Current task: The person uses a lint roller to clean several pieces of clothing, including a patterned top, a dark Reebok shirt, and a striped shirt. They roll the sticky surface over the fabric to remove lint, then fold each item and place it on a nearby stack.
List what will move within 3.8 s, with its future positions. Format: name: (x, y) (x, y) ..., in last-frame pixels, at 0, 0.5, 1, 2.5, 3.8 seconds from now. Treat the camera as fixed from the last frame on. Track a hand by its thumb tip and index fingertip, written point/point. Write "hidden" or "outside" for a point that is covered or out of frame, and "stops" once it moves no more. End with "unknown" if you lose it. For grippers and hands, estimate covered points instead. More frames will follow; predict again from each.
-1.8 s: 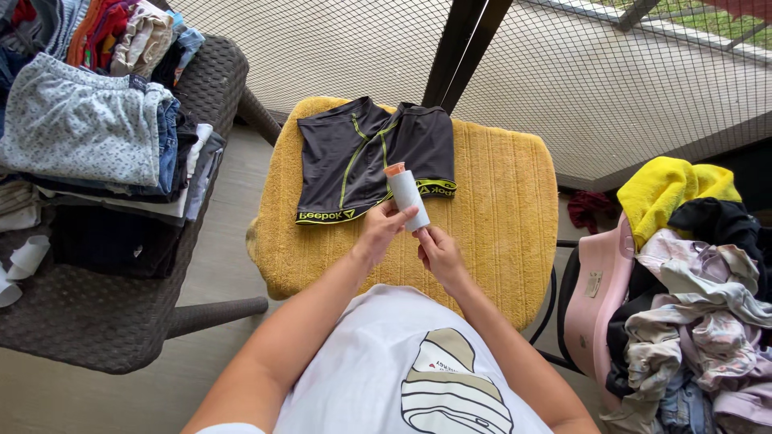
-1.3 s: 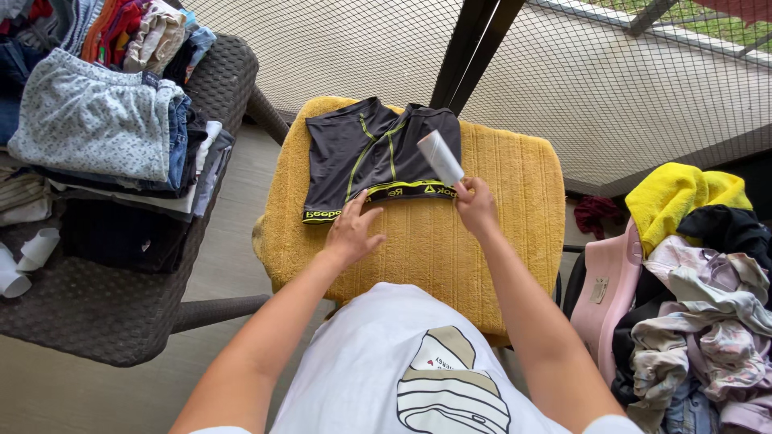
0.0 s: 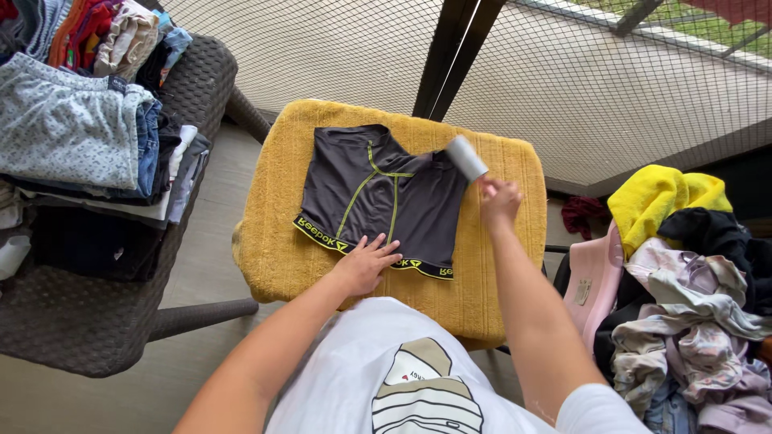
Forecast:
lint roller with pink handle: (469, 162) (424, 188) (366, 216) (481, 215) (503, 239)
dark gray Reebok boxer shorts: (381, 200) (381, 200) (381, 200) (387, 192) (403, 233)
left hand: (378, 279)/(399, 255) (386, 283)/(402, 252) (362, 286)/(371, 244) (326, 198)/(325, 202) (351, 255)/(384, 189)
right hand: (489, 185)/(491, 181) (451, 214)/(441, 205) (407, 238)/(395, 228) (485, 251)/(499, 241) (438, 194)/(425, 194)

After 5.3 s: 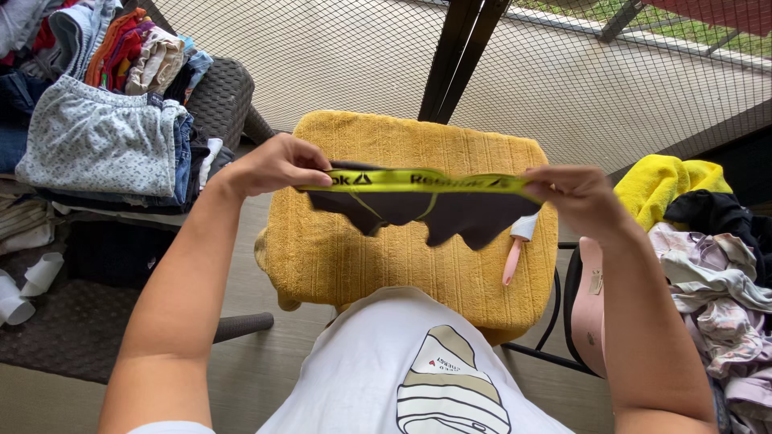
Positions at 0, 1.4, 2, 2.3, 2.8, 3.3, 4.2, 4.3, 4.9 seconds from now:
lint roller with pink handle: (521, 233) (521, 233) (540, 222) (469, 237) (525, 149) (496, 149) (456, 137) (399, 199) (387, 151)
left hand: (328, 182)/(329, 177) (343, 262)/(333, 212) (427, 280)/(447, 247) (439, 300)/(460, 270) (437, 292)/(455, 255) (420, 290)/(435, 256) (401, 284)/(406, 238) (392, 282)/(399, 239) (369, 268)/(374, 224)
right hand: (525, 192)/(514, 185) (474, 285)/(475, 262) (523, 248)/(530, 247) (491, 261)/(482, 249) (536, 185)/(531, 184) (512, 174)/(506, 168) (473, 174)/(470, 166) (439, 226)/(420, 216) (423, 180)/(415, 174)

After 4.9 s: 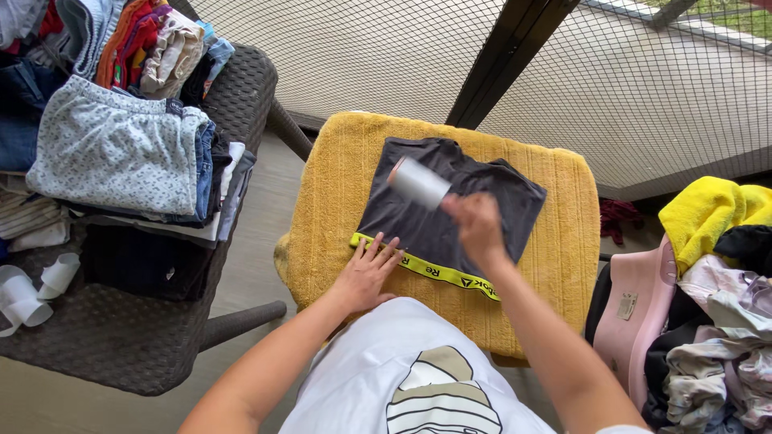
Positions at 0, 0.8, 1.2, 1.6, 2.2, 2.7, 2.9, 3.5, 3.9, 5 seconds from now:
lint roller with pink handle: (426, 187) (388, 219) (429, 134) (427, 232) (472, 212) (569, 156) (582, 177) (578, 197) stops
dark gray Reebok boxer shorts: (446, 215) (446, 215) (446, 215) (446, 215) (446, 215) (446, 215) (446, 215) (446, 213) (442, 214) (467, 258)
left hand: (394, 298)/(401, 252) (381, 291)/(396, 260) (383, 303)/(396, 261) (401, 302)/(411, 261) (437, 318)/(453, 275) (459, 326)/(479, 306) (480, 314)/(500, 297) (508, 292)/(487, 269) (494, 264)/(489, 262) (422, 279)/(421, 278)
right hand: (457, 210)/(448, 203) (426, 232)/(410, 225) (454, 158)/(450, 148) (463, 252)/(448, 239) (504, 238)/(500, 232) (575, 190)/(574, 188) (586, 212)/(588, 202) (514, 245)/(512, 240) (513, 260)/(514, 252) (546, 236)/(542, 229)

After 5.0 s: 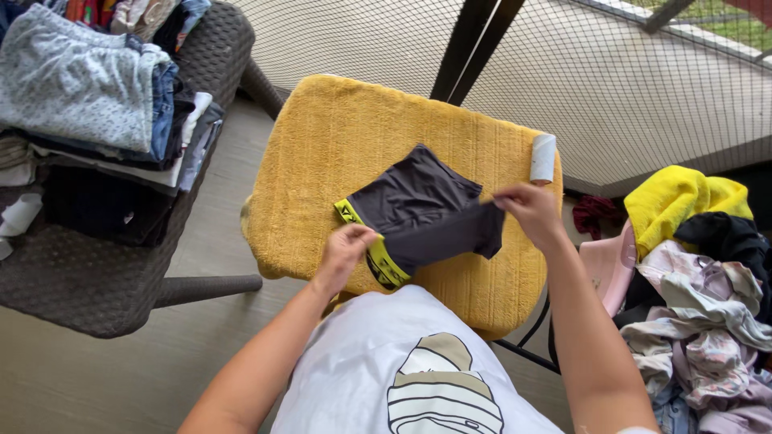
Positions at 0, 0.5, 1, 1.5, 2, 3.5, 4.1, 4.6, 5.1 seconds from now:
lint roller with pink handle: (543, 164) (543, 164) (543, 164) (543, 164) (540, 169) (512, 202) (498, 256) (426, 210) (513, 207)
dark gray Reebok boxer shorts: (422, 219) (405, 213) (401, 104) (384, 180) (386, 210) stops
left hand: (375, 237)/(375, 236) (349, 213)/(343, 214) (304, 114)/(299, 114) (315, 213)/(317, 211) (340, 177)/(326, 170) (337, 262)/(335, 184) (340, 265)/(341, 187) (341, 267)/(341, 188) (335, 239)/(308, 208)
right hand: (499, 201)/(496, 195) (426, 157)/(413, 149) (482, 90)/(483, 83) (441, 220)/(443, 219) (526, 195)/(547, 191) (496, 233)/(507, 226) (480, 292)/(494, 280) (431, 252)/(431, 234) (493, 249)/(515, 230)

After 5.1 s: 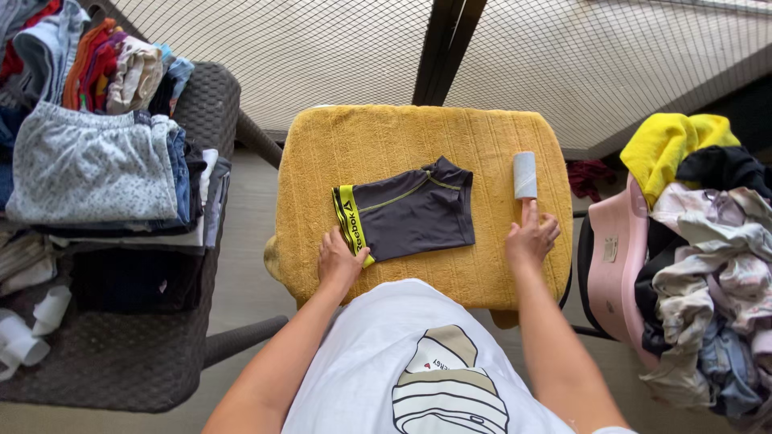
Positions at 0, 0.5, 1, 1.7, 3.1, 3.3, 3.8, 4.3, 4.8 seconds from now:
dark gray Reebok boxer shorts: (407, 213) (413, 211) (444, 205) (451, 211) (156, 259) (148, 267) (132, 260) stops
pale pink patterned underwear: (748, 287) (748, 287) (748, 287) (748, 287) (748, 287) (748, 287) (748, 287) (748, 287) outside
left hand: (368, 250)/(334, 227) (381, 219)/(371, 200) (428, 238)/(405, 225) (454, 244)/(447, 235) (147, 285)/(128, 284) (152, 296)/(108, 312) (312, 294)/(299, 258) (479, 271)/(484, 243) (585, 264)/(596, 248)
right hand: (518, 225)/(534, 202) (440, 182)/(418, 188) (459, 204)/(459, 181) (467, 220)/(465, 217) (204, 265)/(209, 242) (212, 262)/(218, 244) (349, 246)/(350, 236) (561, 264)/(560, 257) (757, 289)/(771, 288)

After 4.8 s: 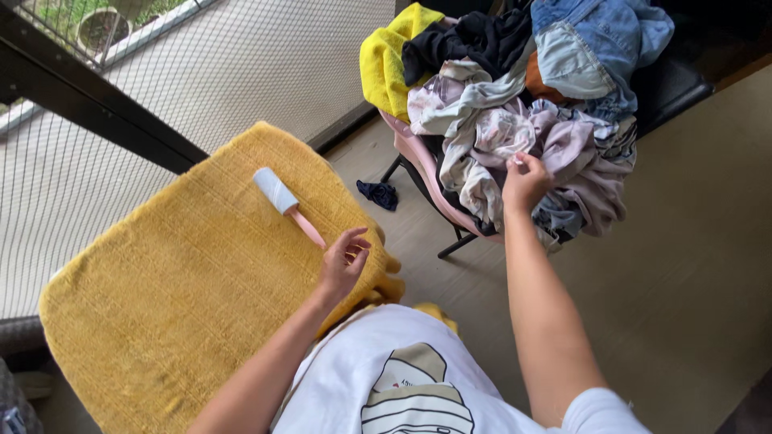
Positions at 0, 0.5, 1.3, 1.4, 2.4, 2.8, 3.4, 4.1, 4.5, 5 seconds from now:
lint roller with pink handle: (281, 197) (281, 197) (281, 197) (281, 197) (281, 197) (281, 197) (342, 173) (304, 227) (288, 290) (300, 274)
pale pink patterned underwear: (504, 135) (381, 216) (173, 415) (171, 406) (216, 366) (167, 408) (210, 314) (221, 304) (218, 298) (193, 312)
small table covered with a yellow towel: (211, 283) (211, 283) (211, 283) (236, 267) (226, 272) (206, 301) stops
left hand: (367, 253)/(366, 232) (393, 212)/(384, 192) (165, 389)/(142, 393) (147, 402)/(107, 414) (156, 396)/(90, 419) (266, 308)/(257, 281) (274, 312)/(258, 290) (289, 322)/(287, 312) (291, 321)/(288, 313) (292, 338)/(277, 315)
right hand: (511, 163)/(519, 156) (396, 201)/(394, 175) (253, 306)/(254, 298) (250, 300)/(252, 292) (307, 273)/(305, 269) (286, 274)/(275, 273) (337, 208)/(352, 179) (327, 249)/(324, 242) (314, 298)/(299, 294) (327, 295)/(316, 287)

